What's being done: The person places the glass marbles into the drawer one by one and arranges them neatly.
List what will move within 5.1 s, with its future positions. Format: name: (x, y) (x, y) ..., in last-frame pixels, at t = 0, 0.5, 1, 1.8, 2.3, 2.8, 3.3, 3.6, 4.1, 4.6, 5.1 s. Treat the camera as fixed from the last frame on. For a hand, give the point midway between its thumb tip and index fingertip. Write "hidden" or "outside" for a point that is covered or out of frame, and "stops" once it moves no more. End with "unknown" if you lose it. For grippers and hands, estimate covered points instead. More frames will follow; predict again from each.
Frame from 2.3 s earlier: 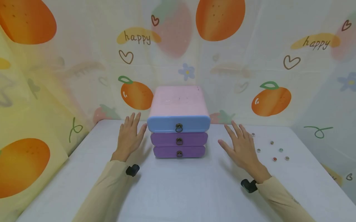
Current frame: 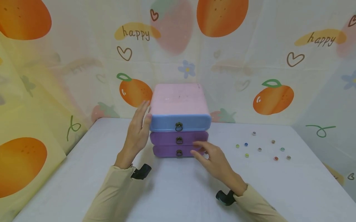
purple drawer with ring pull: (179, 138) (179, 138) (179, 138) (179, 138) (179, 138) (179, 138) (179, 138) (179, 138) (180, 143) (180, 147) (180, 150)
left hand: (147, 107) (153, 108) stops
right hand: (189, 148) (183, 147) (180, 145) (178, 144) (177, 144) (178, 144) (177, 143) (178, 144) (178, 150) (179, 155) (179, 159)

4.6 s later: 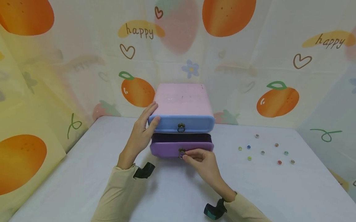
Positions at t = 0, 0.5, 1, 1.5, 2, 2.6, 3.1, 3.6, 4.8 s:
purple drawer with ring pull: (182, 148) (182, 151) (182, 153) (182, 155) (182, 157) stops
right hand: (181, 156) (181, 160) (181, 163) (181, 167) (182, 170) (182, 175) (182, 174) (185, 173) (207, 154)

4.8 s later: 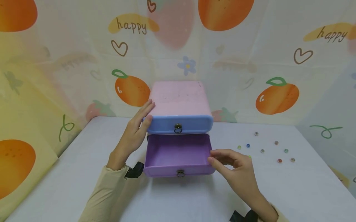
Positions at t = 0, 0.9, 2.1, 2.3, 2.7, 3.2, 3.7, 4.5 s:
right hand: (206, 157) (222, 143) (237, 138) (237, 140) (239, 146) (241, 150) (242, 155) (242, 158)

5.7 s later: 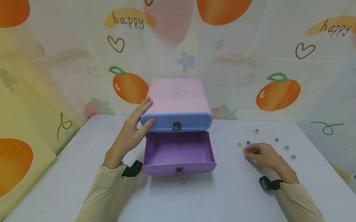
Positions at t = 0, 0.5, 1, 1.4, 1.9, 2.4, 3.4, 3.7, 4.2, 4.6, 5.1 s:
yellow-green glass marble: (246, 153) (245, 151) (241, 148) (237, 146) (235, 144) (233, 143) (226, 146) (222, 147) (212, 145) (206, 143) (199, 141)
right hand: (241, 154) (239, 152) (235, 149) (233, 147) (230, 145) (229, 144) (221, 148) (217, 148) (208, 147) (203, 145) (195, 144)

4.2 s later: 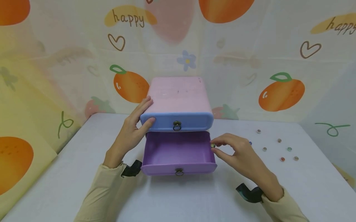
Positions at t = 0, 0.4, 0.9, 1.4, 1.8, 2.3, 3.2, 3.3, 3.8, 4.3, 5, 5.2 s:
yellow-green glass marble: (213, 146) (206, 144) (199, 142) (194, 142) (191, 145) (189, 148) (185, 159) (185, 159) hidden hidden hidden hidden
right hand: (209, 147) (203, 145) (196, 144) (190, 145) (188, 147) (186, 149) (185, 150) (185, 150) (191, 147) (203, 145) (213, 141) (216, 140)

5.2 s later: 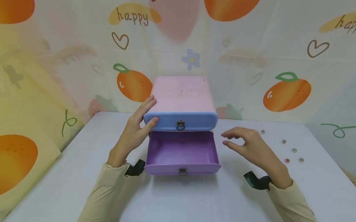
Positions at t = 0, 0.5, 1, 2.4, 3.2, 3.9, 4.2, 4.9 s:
right hand: (220, 140) (229, 136) (232, 136) (237, 142) (239, 146) stops

